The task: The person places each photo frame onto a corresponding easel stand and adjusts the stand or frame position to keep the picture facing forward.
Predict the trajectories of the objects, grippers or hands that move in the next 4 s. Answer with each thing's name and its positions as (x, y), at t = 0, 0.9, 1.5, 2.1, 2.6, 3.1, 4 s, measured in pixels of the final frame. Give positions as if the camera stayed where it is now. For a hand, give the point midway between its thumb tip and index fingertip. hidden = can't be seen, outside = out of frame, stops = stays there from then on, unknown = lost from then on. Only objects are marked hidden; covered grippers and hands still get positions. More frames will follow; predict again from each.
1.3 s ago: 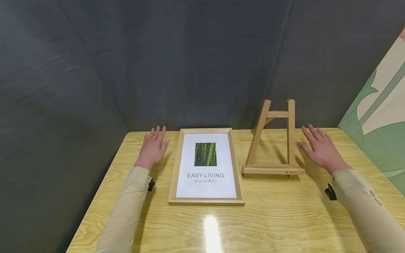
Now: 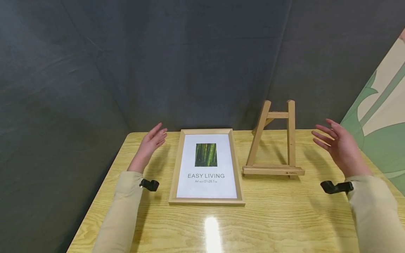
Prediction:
left hand: (167, 128) (173, 128) (177, 131) (179, 137) (179, 144) (179, 147) (177, 148)
right hand: (333, 121) (320, 125) (290, 132) (255, 139) (241, 145) (238, 142) (239, 141)

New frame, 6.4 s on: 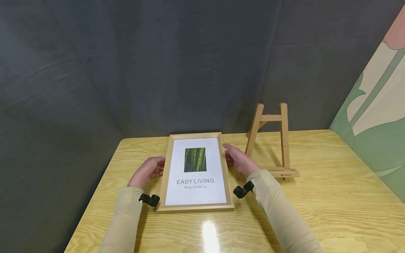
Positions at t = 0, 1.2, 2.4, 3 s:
wooden photo frame with bamboo print: (196, 170) (197, 164) (193, 155) (189, 143)
left hand: (171, 161) (170, 156) (165, 151) (159, 143)
right hand: (226, 150) (226, 149) (228, 145) (226, 137)

